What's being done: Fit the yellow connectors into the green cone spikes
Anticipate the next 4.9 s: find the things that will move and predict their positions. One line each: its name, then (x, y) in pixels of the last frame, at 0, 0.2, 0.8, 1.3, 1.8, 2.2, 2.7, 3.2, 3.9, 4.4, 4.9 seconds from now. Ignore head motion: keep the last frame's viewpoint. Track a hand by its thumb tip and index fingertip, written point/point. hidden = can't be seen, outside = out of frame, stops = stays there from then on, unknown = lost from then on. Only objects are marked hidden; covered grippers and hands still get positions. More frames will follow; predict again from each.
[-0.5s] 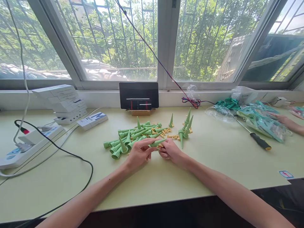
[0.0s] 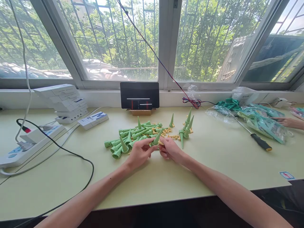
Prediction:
right hand: (158, 137)/(162, 147) (158, 137)/(162, 147) (158, 140)/(163, 147) (157, 140)/(162, 147) (157, 140)/(161, 147) (157, 142)/(162, 147) (158, 136)/(161, 145) (159, 137)/(162, 145) (159, 138)/(163, 146) (159, 136)/(164, 145) (157, 143)/(164, 147)

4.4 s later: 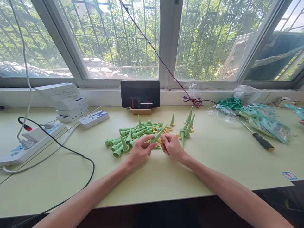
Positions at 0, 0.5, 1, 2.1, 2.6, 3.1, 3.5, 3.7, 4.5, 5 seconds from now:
right hand: (159, 135)/(164, 144) (158, 142)/(165, 146) (158, 143)/(164, 146) (157, 139)/(161, 148) (157, 138)/(160, 147) (157, 139)/(161, 146) (157, 136)/(160, 146) stops

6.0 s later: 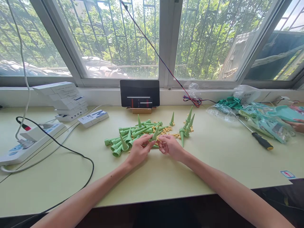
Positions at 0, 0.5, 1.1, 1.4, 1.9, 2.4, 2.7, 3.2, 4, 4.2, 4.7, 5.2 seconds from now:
green cone spike: (155, 134) (155, 134) (156, 133) (156, 132) (157, 133) (157, 133) (156, 133) (157, 133) (162, 149) stops
small yellow connector: (159, 141) (157, 140) (156, 139) (156, 139) (156, 139) (157, 140) (157, 140) (157, 139) (162, 155) stops
left hand: (155, 141)/(159, 137) (155, 142)/(159, 139) (155, 141)/(158, 139) (154, 140)/(157, 137) (154, 141)/(157, 145) (155, 142)/(155, 149) (155, 142)/(155, 149) (155, 141)/(154, 148) (159, 150)/(160, 145) (160, 150)/(159, 147) (154, 141)/(153, 146) (144, 130)/(146, 138)
right hand: (158, 138)/(162, 143) (157, 139)/(161, 146) (157, 140)/(161, 145) (156, 141)/(158, 142) (154, 142)/(157, 142) (155, 142)/(158, 144) (155, 142)/(158, 143) (155, 141)/(159, 142) (168, 126)/(168, 131) (166, 128)/(166, 133) (165, 129)/(166, 134) (150, 149)/(150, 149)

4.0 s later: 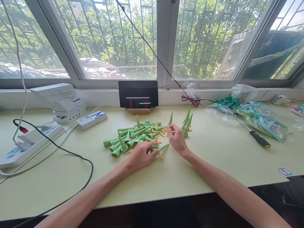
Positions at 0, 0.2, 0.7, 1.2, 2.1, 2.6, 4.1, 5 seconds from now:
small yellow connector: hidden hidden hidden (142, 154) (143, 157) (144, 158) (151, 140) (153, 140)
left hand: (158, 150)/(159, 146) (159, 151)/(158, 148) (154, 141)/(152, 146) (143, 131)/(145, 138) (144, 132)/(146, 140) (145, 133)/(146, 141) (152, 142)/(152, 147) (152, 139)/(151, 145)
right hand: (167, 126)/(167, 131) (165, 128)/(165, 133) (164, 129)/(165, 134) (149, 149)/(149, 150) (150, 159)/(143, 161) (148, 157)/(145, 161) (153, 141)/(153, 144) (153, 141)/(153, 141)

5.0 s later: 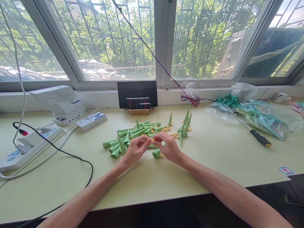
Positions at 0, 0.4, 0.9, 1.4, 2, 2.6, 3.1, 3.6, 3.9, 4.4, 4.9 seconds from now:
green cone spike: (157, 153) (157, 153) (157, 153) (158, 152) (158, 152) (158, 151) (155, 147) (147, 134) stops
small yellow connector: (152, 140) (153, 139) (158, 133) (158, 133) (158, 133) (158, 134) (158, 134) (157, 134) (155, 136) (153, 138) (153, 138)
left hand: (152, 140)/(151, 145) (152, 140)/(151, 145) (155, 147)/(156, 149) (159, 154)/(162, 153) (159, 158)/(155, 155) (158, 158)/(153, 155) (156, 153)/(152, 151) (151, 141)/(144, 141) (151, 140)/(143, 141) (151, 140)/(145, 141) (152, 140)/(148, 136)
right hand: (153, 142)/(153, 142) (154, 140)/(154, 142) (159, 134)/(157, 137) (159, 134)/(158, 138) (159, 135)/(158, 138) (159, 135)/(158, 138) (159, 135)/(158, 137) (158, 136)/(157, 137) (157, 138)/(156, 140) stops

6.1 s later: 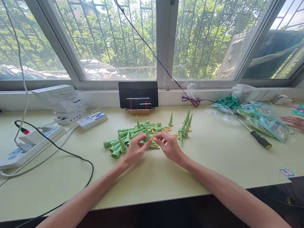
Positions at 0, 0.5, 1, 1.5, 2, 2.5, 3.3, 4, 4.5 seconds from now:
right hand: (155, 140)/(154, 141) (155, 140)/(155, 141) (156, 139)/(156, 143) (156, 137)/(160, 148) (156, 137)/(158, 144) (155, 138)/(158, 145) (154, 141)/(156, 142) (156, 139)/(161, 148) (154, 141)/(155, 143)

